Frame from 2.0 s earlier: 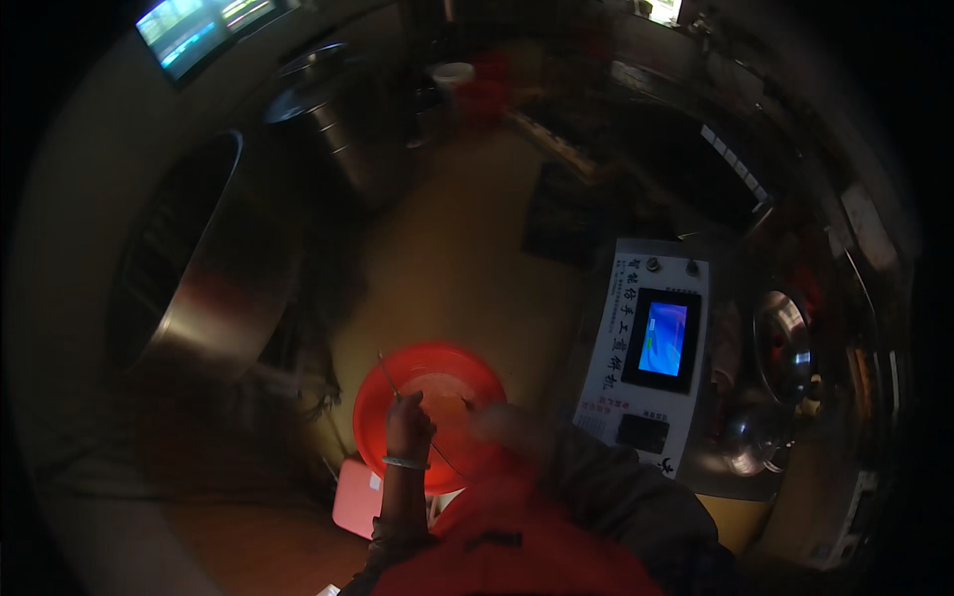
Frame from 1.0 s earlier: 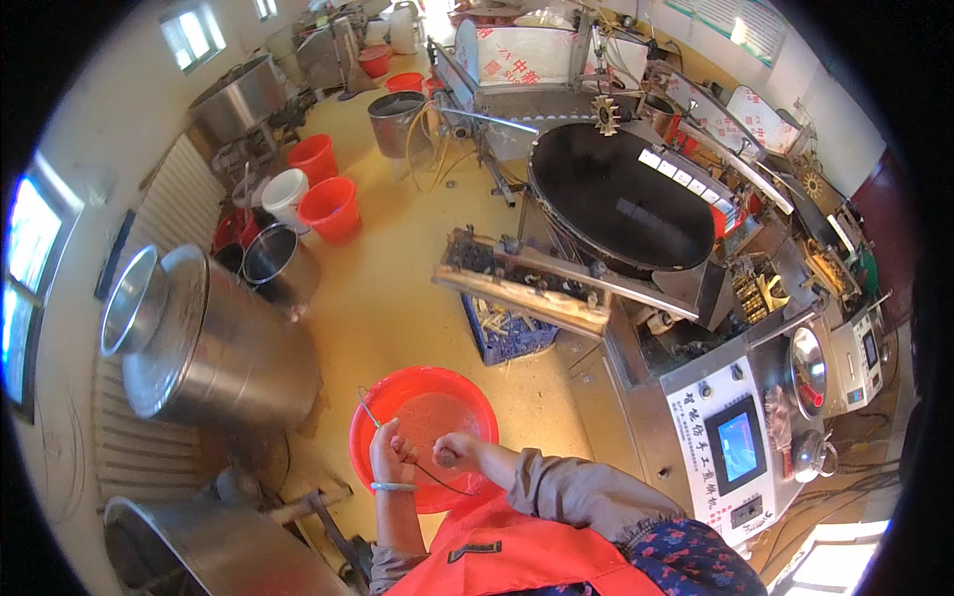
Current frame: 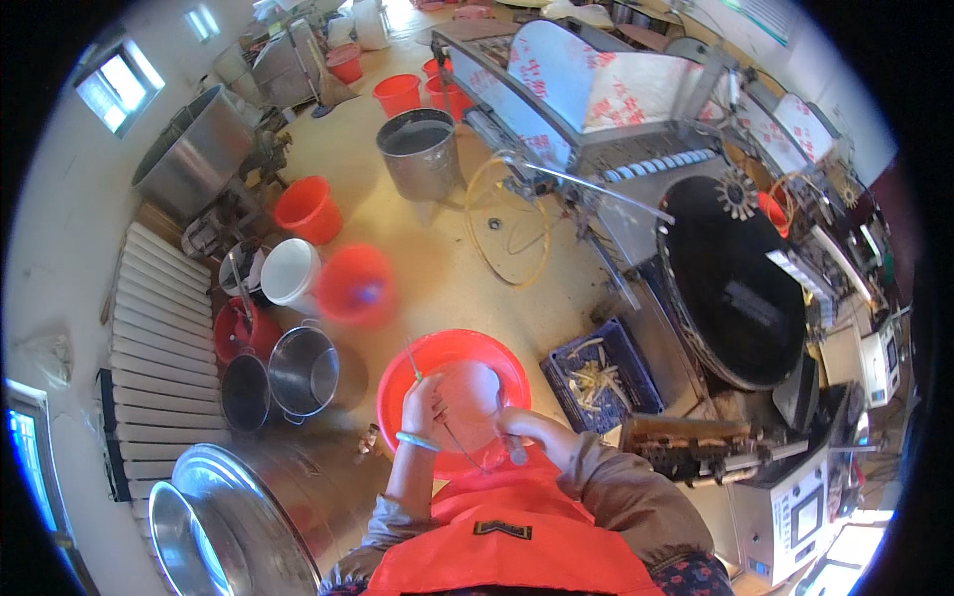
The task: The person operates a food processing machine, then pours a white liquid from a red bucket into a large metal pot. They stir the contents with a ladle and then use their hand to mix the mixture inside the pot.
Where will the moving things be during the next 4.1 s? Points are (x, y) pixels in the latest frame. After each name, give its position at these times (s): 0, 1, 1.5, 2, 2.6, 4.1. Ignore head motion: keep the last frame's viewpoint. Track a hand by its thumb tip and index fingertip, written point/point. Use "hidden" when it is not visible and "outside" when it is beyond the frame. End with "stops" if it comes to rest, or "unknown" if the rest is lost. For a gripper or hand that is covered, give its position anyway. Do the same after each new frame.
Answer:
red plastic bucket with wire handle: (453, 401) (357, 157) (345, 126) (336, 95) (341, 80) (385, 70)
long-handled metal ladle: (507, 428) (410, 159) (427, 115) (429, 148) (424, 165) (419, 144)
left hand: (436, 376)/(429, 386) (341, 145)/(339, 149) (314, 124)/(312, 128) (302, 87)/(302, 88) (327, 77)/(323, 78) (376, 74)/(376, 75)
right hand: (503, 426)/(499, 423) (435, 166)/(422, 154) (439, 111)/(437, 116) (429, 146)/(428, 147) (424, 163)/(424, 166) (370, 56)/(364, 61)

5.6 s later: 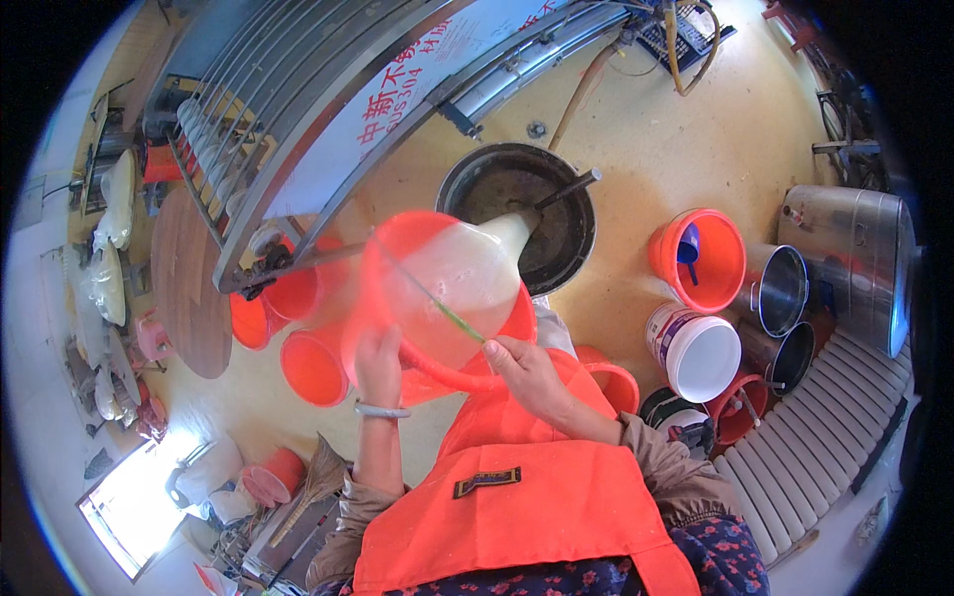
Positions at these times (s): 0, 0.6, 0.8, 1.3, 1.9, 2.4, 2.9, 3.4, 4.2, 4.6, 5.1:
red plastic bucket with wire handle: (444, 305) (445, 303) (447, 302) (448, 302) (433, 315) (441, 315) (732, 178) (774, 153) (736, 165) stops
long-handled metal ladle: (556, 195) (556, 195) (556, 195) (556, 195) (556, 195) (556, 195) (538, 233) (518, 275) (544, 227) (545, 225) (528, 255)
left hand: (392, 324)/(396, 329) (403, 317)/(406, 319) (405, 315)/(407, 317) (407, 316)/(412, 317) (360, 373)/(362, 370) (331, 412)/(333, 395) (687, 209)/(679, 187) (556, 254)/(550, 255) (555, 187)/(553, 206) (563, 234)/(565, 237) (539, 286)/(523, 282)
right hand: (489, 346)/(492, 364) (488, 347)/(497, 368) (487, 350)/(494, 368) (489, 353)/(493, 368) (402, 384)/(412, 383) (435, 454)/(427, 416) unknown

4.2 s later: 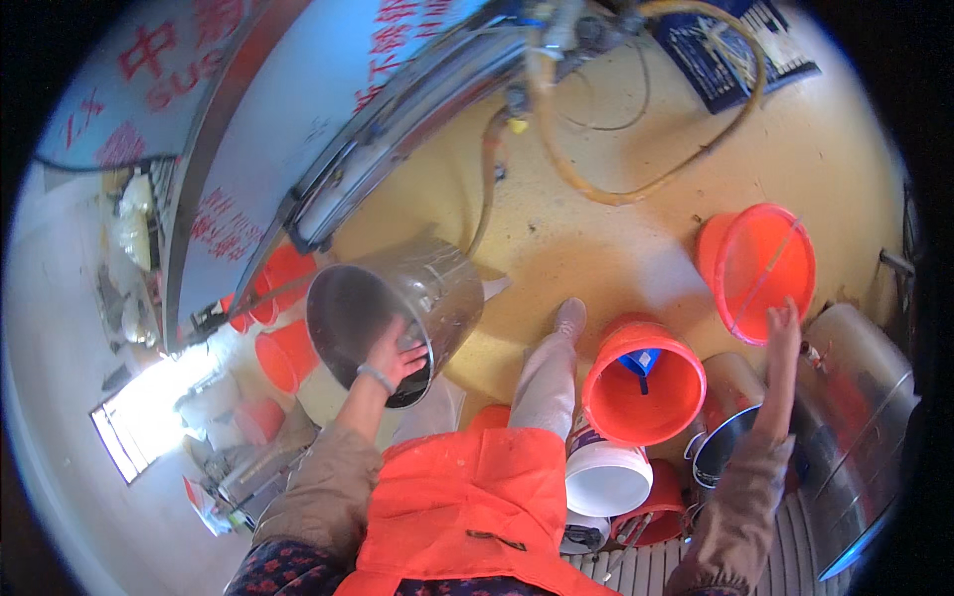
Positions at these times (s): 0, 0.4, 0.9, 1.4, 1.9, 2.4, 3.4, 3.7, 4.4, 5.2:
long-handled metal ladle: (405, 340) (384, 343) (366, 351) (347, 354) (345, 365) (337, 364) (366, 372) (353, 369) (361, 360) (407, 469)
left hand: (397, 320)/(407, 328) (405, 364)/(404, 369) (379, 402)/(378, 387) (364, 410)/(366, 393) (369, 405)/(373, 395) (361, 394)/(356, 381) (367, 404)/(376, 402) (360, 400)/(370, 402) (369, 401)/(382, 393) (376, 372)/(379, 368)
right hand: (768, 309)/(774, 298) (428, 372)/(432, 370) (405, 358)/(402, 364) (445, 286)/(449, 281) (388, 346)/(397, 355) (380, 381)/(382, 383) (416, 342)/(415, 347) (406, 357)/(402, 362) (423, 409)/(417, 376) (458, 501)/(449, 485)

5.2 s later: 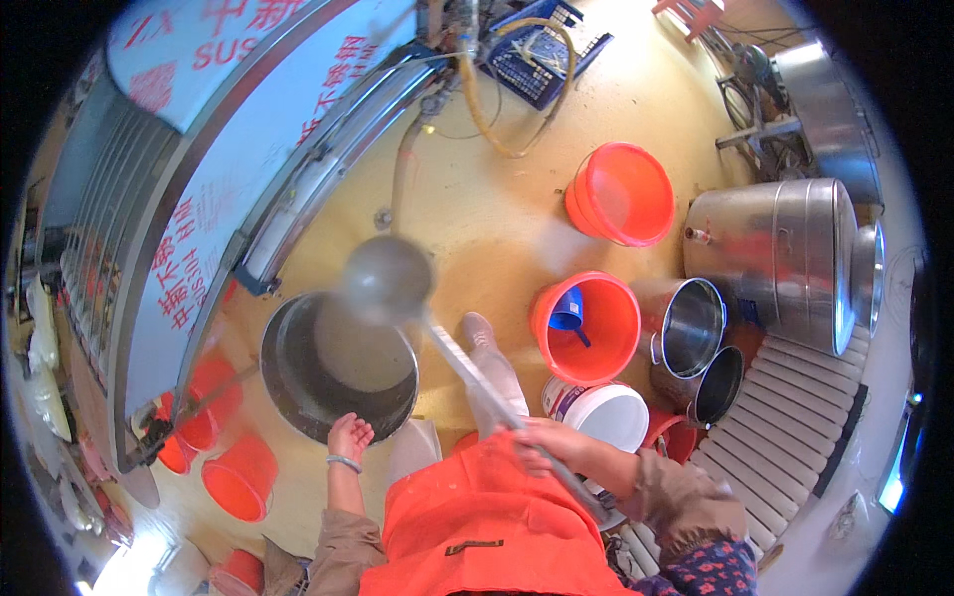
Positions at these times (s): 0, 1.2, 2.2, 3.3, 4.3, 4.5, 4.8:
long-handled metal ladle: (470, 372) (600, 209) stops
left hand: (351, 415)/(352, 412) (361, 371)/(354, 368) (422, 373)/(424, 374) (388, 299)/(392, 295) (388, 397)/(383, 396) (341, 347)/(335, 340) (401, 332)/(402, 328)
right hand: (517, 432)/(497, 430) (406, 311)/(405, 307) (397, 304)/(398, 297) (392, 309)/(391, 300) stops

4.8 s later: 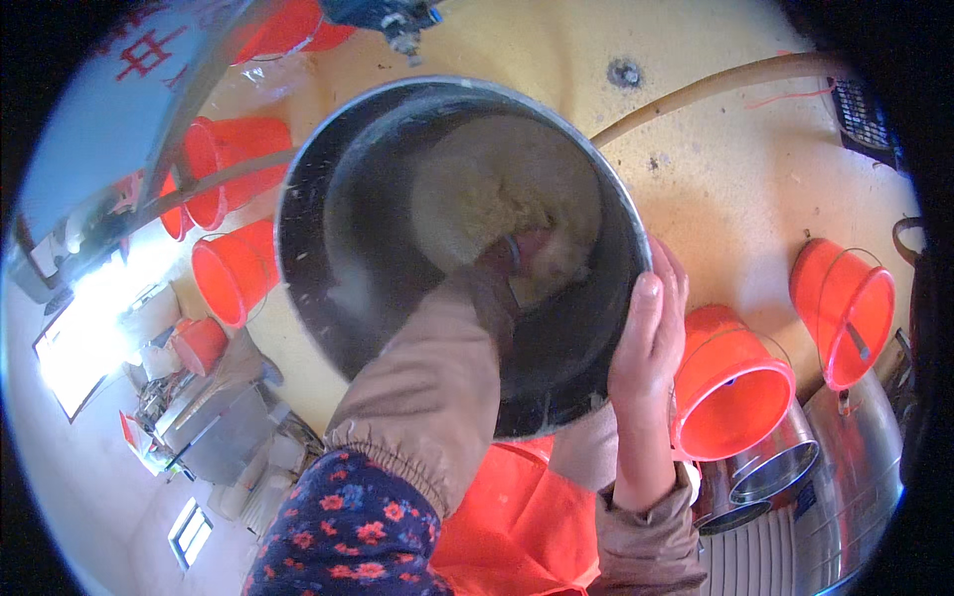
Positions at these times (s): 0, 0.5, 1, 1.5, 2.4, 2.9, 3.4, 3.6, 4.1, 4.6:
left hand: (564, 242)/(564, 233) (346, 302)/(343, 283) (445, 355)/(432, 335) (525, 235)/(519, 231) (557, 353)/(558, 336) (462, 317)/(448, 276) (451, 211)/(449, 191) (450, 203)/(444, 193) (521, 135)/(521, 128) (531, 122)/(546, 125)

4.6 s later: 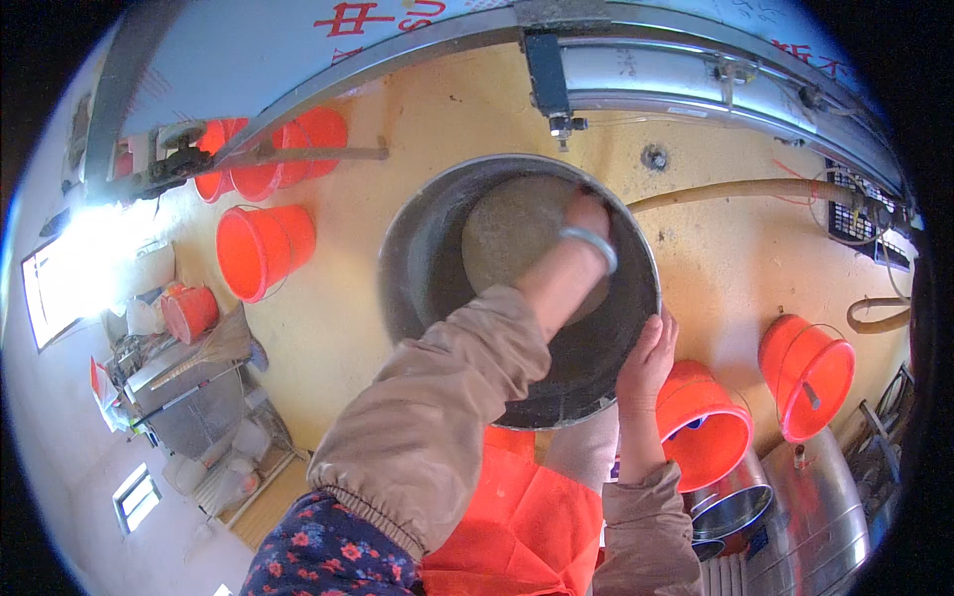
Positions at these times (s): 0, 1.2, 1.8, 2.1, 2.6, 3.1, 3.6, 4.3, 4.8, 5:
left hand: (587, 191)/(595, 194) (610, 256)/(625, 266) (466, 292)/(467, 267) (447, 254)/(452, 230) (470, 234)/(458, 213) (546, 333)/(541, 324) (508, 230)/(506, 213) (427, 234)/(425, 220) (563, 388)/(552, 377) (493, 321)/(486, 301)

